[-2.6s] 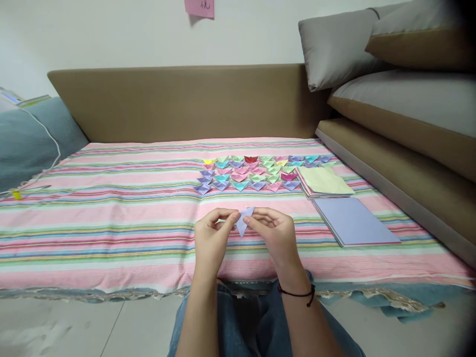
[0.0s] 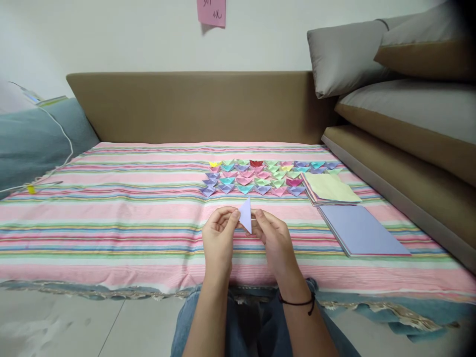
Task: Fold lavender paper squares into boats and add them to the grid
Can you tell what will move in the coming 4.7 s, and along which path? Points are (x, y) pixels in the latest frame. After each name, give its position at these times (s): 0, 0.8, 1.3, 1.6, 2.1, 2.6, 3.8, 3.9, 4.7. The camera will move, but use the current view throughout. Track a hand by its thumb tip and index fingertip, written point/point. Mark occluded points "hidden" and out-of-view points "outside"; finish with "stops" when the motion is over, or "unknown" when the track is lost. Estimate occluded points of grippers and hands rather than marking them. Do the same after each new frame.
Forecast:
lavender folded paper boat: (245, 215) (257, 214) (257, 214) (254, 217) (257, 218) (254, 219) (261, 215) stops
left hand: (241, 212)/(238, 211) (256, 220)/(256, 209) (258, 226)/(257, 210) (252, 222)/(257, 209) (251, 223)/(258, 210) (251, 221)/(256, 211) (261, 221)/(254, 215) (260, 221)/(253, 216) (256, 221)/(253, 219)
right hand: (256, 211)/(244, 218) (260, 215)/(256, 206) (258, 219)/(257, 208) (256, 220)/(253, 208) (262, 219)/(257, 211) (261, 221)/(258, 213) (263, 215)/(268, 211) (263, 215)/(267, 210) (258, 220)/(261, 217)

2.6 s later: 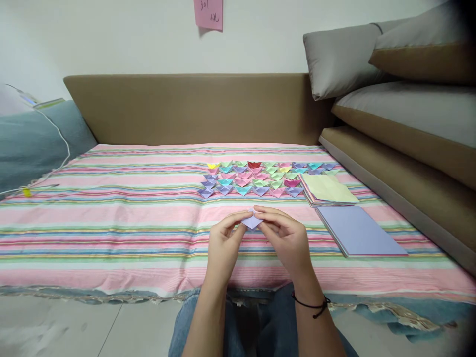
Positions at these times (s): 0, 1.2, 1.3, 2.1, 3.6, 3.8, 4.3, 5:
lavender folded paper boat: (252, 221) (259, 217) (259, 217) (257, 220) (248, 229) (245, 229) (247, 225) (246, 218)
left hand: (249, 224)/(254, 213) (258, 223)/(251, 218) (258, 223)/(251, 218) (254, 223)/(251, 221) (247, 219)/(247, 224) (242, 217)/(241, 221) (243, 216)/(242, 216) (245, 220)/(244, 215)
right hand: (259, 224)/(255, 216) (261, 218)/(266, 213) (261, 217)/(265, 212) (256, 222)/(259, 219) (248, 230)/(249, 222) (245, 236)/(248, 225) (249, 233)/(256, 217) (253, 224)/(250, 219)

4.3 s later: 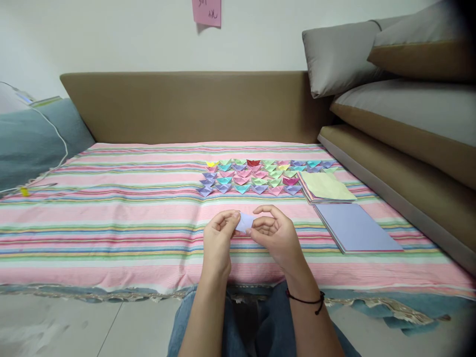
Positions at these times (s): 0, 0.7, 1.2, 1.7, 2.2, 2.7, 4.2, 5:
lavender folded paper boat: (245, 222) (244, 216) (249, 215) (250, 212) (248, 216) (240, 216) stops
left hand: (241, 214)/(240, 214) (243, 217)/(243, 213) (249, 219)/(249, 214) (239, 213)/(235, 211) (238, 218)/(236, 208) (235, 218)/(231, 210) (240, 220)/(239, 210) (242, 224)/(242, 213)
right hand: (247, 230)/(254, 214) (250, 221)/(248, 216) (255, 217)/(251, 213) (266, 210)/(265, 208) (261, 218)/(258, 212) (253, 223)/(247, 219) (249, 221)/(239, 216) (248, 221)/(242, 220)

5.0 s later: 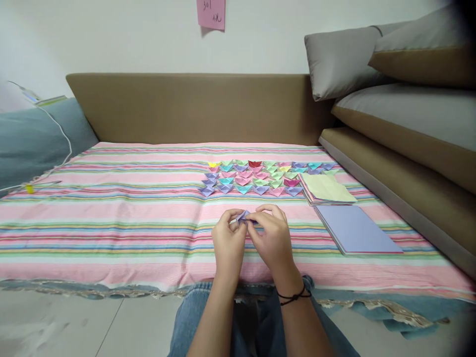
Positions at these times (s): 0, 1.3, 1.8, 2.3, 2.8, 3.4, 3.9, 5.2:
lavender folded paper boat: (243, 217) (255, 212) (258, 216) (257, 217) (249, 213) (254, 210) (249, 214) (251, 209)
left hand: (244, 223)/(244, 213) (262, 222)/(257, 209) (261, 220)/(260, 210) (256, 216)/(255, 214) (247, 213)/(246, 214) (254, 212)/(252, 210) (250, 215)/(244, 221) (246, 211)/(238, 216)
right hand: (250, 220)/(245, 220) (258, 218)/(257, 215) (259, 218)/(265, 216) (258, 218)/(261, 215) (260, 212)/(255, 208) (256, 214)/(271, 199) (252, 218)/(272, 196) (259, 214)/(269, 201)

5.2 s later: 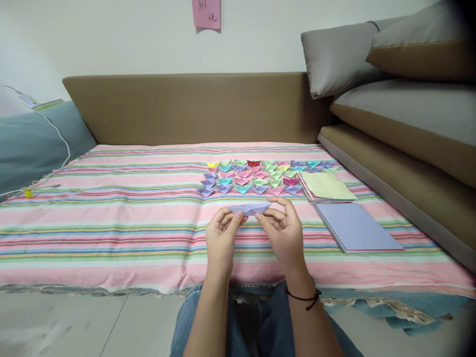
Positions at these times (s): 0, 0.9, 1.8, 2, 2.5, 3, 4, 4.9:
lavender folded paper boat: (249, 209) (249, 216) (241, 215) (244, 213) (244, 211) (230, 194) (201, 202) (201, 201)
left hand: (244, 212)/(237, 216) (245, 215)/(248, 208) (229, 206)/(243, 205) (229, 207)/(247, 210) (247, 213)/(245, 209) (255, 231)/(252, 242) (250, 252)/(249, 251) (249, 253)/(248, 251)
right hand: (258, 214)/(268, 201) (256, 218)/(251, 221) (259, 215)/(253, 209) (261, 214)/(257, 210) (260, 213)/(257, 209) (240, 192)/(237, 191) (208, 199)/(205, 199) (209, 198)/(205, 198)

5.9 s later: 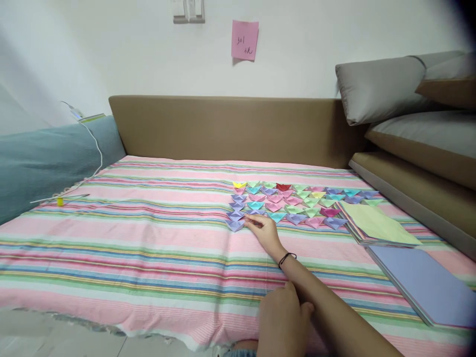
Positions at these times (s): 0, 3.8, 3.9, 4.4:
flat lavender paper square: (425, 282) (426, 276) (399, 289) (321, 282)
left hand: (306, 306)/(299, 299) outside outside/(329, 318) (320, 287)/(305, 286)
right hand: (245, 222)/(242, 216) outside outside (382, 301)/(364, 283)

